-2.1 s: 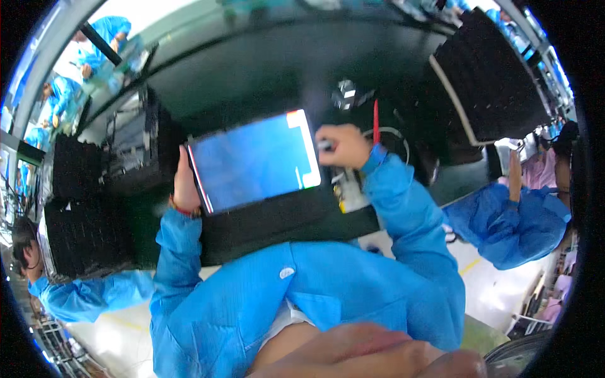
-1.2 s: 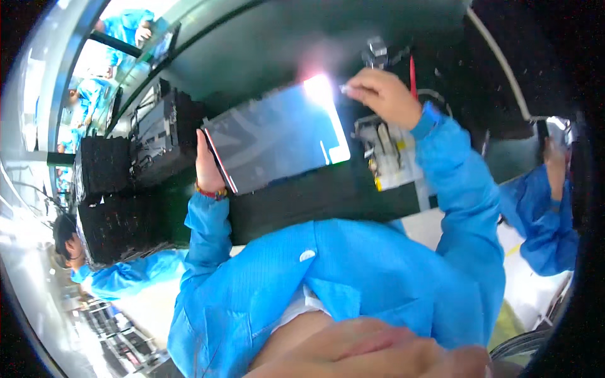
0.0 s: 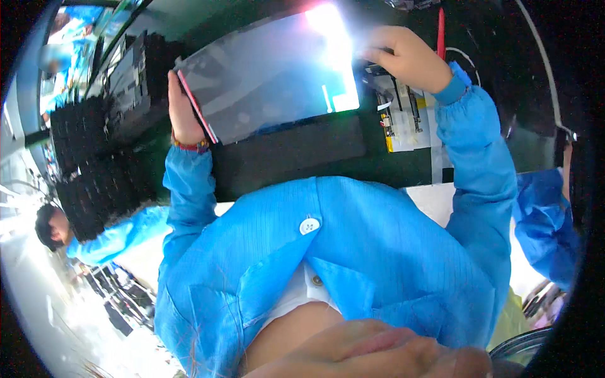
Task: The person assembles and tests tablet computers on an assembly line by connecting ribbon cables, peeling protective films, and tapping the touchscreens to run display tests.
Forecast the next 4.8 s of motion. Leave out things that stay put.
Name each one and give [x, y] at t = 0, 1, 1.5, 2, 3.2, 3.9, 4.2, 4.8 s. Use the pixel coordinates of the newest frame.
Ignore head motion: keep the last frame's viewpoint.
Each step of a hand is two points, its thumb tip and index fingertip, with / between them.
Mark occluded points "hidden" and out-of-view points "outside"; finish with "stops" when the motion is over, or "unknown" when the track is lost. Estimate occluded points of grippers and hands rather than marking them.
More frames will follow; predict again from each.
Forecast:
tablet display assembly: [269, 77] [274, 79] [280, 79] [277, 92] [277, 97] [280, 95] [277, 95] [231, 110]
white USB cable: [458, 51] [378, 51] [456, 55] [396, 30] [456, 48] stops
left hand: [171, 73]/[201, 58] [178, 69]/[213, 55] [182, 76]/[211, 65] [181, 82]/[212, 73] [185, 85]/[214, 78] [182, 85]/[208, 77] [183, 86]/[210, 77] [144, 159]/[140, 143]
right hand: [362, 56]/[362, 53] [392, 48]/[376, 31] [365, 72]/[362, 52] [411, 29]/[411, 5] [416, 60]/[418, 56] [387, 100]/[390, 60] [379, 99]/[384, 63] [456, 89]/[476, 64]

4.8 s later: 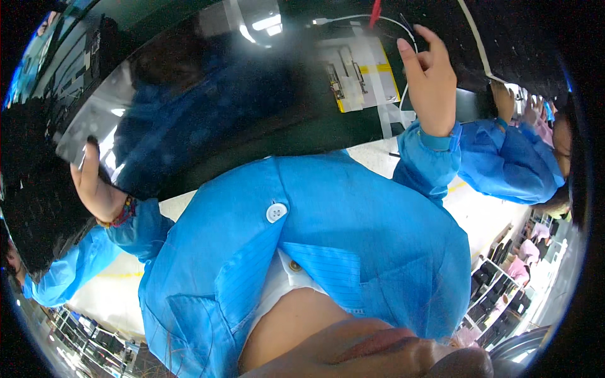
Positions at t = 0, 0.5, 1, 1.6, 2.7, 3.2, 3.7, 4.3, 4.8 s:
tablet display assembly: [180, 90] [247, 93] [241, 94] [235, 89] [212, 108] outside outside stops
tablet display assembly: [71, 52] [71, 52] [71, 52] [71, 52] [71, 52] [71, 52] [71, 52] [59, 88] [110, 70]
red plastic pry stick: [375, 11] [375, 11] [379, 6] [389, 47] [371, 64] [328, 4] stops
left hand: [89, 151]/[85, 133] [177, 140]/[190, 122] [201, 138]/[215, 111] [266, 117]/[268, 73] [257, 131]/[266, 89] outside [216, 49]/[222, 27] [209, 88]/[213, 72] [100, 112]/[114, 84]
right hand: [395, 45]/[409, 29] [320, 54]/[316, 20] outside [410, 27]/[364, 34] [323, 56]/[339, 59] outside outside [78, 33]/[87, 31] outside

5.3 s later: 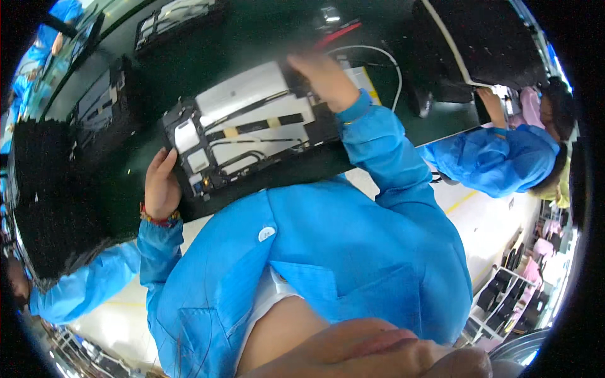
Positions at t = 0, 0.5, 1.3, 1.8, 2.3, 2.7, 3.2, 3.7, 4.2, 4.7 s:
tablet display assembly: [251, 125] [256, 144] [263, 151] [245, 129] [252, 128] [234, 124] [219, 125] stops
clear protective film: hidden hidden hidden [245, 129] [252, 128] [234, 124] [219, 125] stops
left hand: [170, 151]/[177, 142] [194, 182]/[202, 163] [211, 189]/[219, 170] [178, 129]/[183, 116] [185, 140]/[165, 149] [311, 154]/[325, 131] [290, 159]/[298, 143] [330, 114]/[329, 102] [310, 118]/[306, 111] [309, 117]/[305, 110]
right hand: [291, 60]/[287, 64] [309, 54]/[298, 47] [317, 133]/[287, 110] [332, 70]/[321, 62] [317, 86]/[309, 78] [317, 77]/[308, 66] [339, 90]/[336, 86] [338, 107]/[334, 103] [332, 98]/[328, 94] [328, 102]/[324, 96]

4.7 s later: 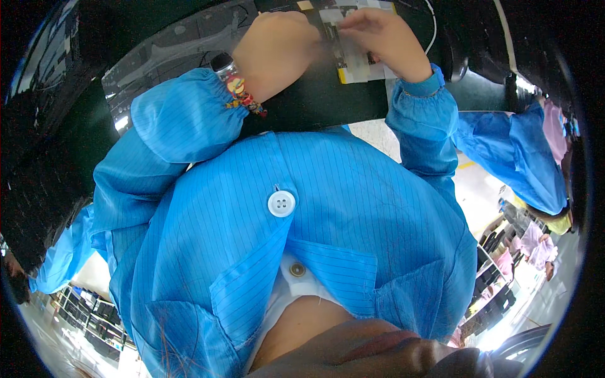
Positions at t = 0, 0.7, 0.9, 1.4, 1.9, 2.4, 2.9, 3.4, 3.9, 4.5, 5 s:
tablet display assembly: [187, 55] [187, 55] [187, 55] [187, 55] [210, 72] [179, 46] stops
clear protective film: [187, 55] [187, 55] [187, 55] [187, 55] [210, 72] [179, 46] stops
right hand: [344, 33]/[339, 25] [336, 39]/[341, 28] [345, 38]/[351, 33] [346, 35]/[354, 33] [312, 10]/outside [335, 11]/[333, 11] [336, 29]/[342, 23] [345, 20]/[344, 21] [346, 18]/[347, 20] [347, 17]/[346, 19] [353, 41]/[346, 27]

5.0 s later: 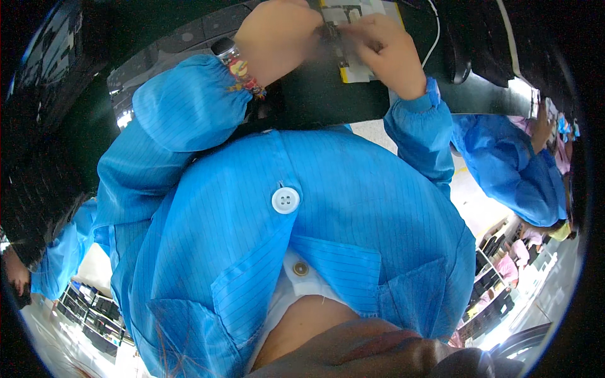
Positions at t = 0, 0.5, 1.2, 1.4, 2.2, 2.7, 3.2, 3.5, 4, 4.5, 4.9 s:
tablet display assembly: [181, 47] [181, 47] [181, 47] [181, 47] [208, 75] [216, 22] [217, 26] [217, 29] [216, 21] [212, 18] [205, 29]
clear protective film: [181, 47] [181, 47] [181, 47] [181, 47] [208, 75] [216, 22] [217, 26] [217, 29] [216, 21] [212, 18] [205, 29]
left hand: [316, 36]/[313, 23] [316, 37]/[311, 25] [232, 33]/outside [135, 84]/[121, 61] [97, 106]/[111, 78] [108, 20]/[159, 1] [111, 19]/[156, 1] [112, 19]/[153, 7] [110, 21]/[157, 2] [111, 21]/[158, 3] [109, 26]/[151, 4]
right hand: [352, 42]/[345, 29] [353, 47]/[343, 34] [366, 38]/[352, 18] [379, 20]/outside [360, 18]/outside [204, 107]/[198, 71] [197, 104]/[195, 87] [216, 85]/[219, 80] [207, 94]/[209, 87] [203, 82]/[203, 74] [105, 19]/[110, 4]

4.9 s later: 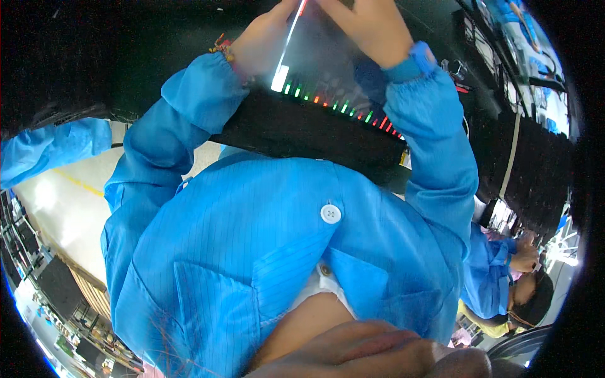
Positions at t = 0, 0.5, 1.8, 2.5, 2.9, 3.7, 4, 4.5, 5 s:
tablet display assembly: [345, 66] [370, 63] [362, 70] [353, 70] [359, 69] [356, 69] [359, 76] [356, 74] [355, 70]
clear protective film: [345, 66] [390, 76] hidden hidden hidden [428, 138] [409, 137] [350, 117] [355, 70]
left hand: outside/[337, 12] [314, 31]/[322, 23] outside/[322, 12] outside/[292, 8] [305, 35]/[319, 17] [308, 6]/[317, 12] outside/[344, 20] outside/[339, 9] outside/[309, 3]
right hand: outside [305, 80]/[301, 67] [389, 121]/[381, 87] [427, 83]/[429, 70] [414, 122]/[414, 110] [476, 135]/[477, 138] [456, 147]/[455, 145] [351, 162]/[344, 152] [353, 94]/[354, 65]

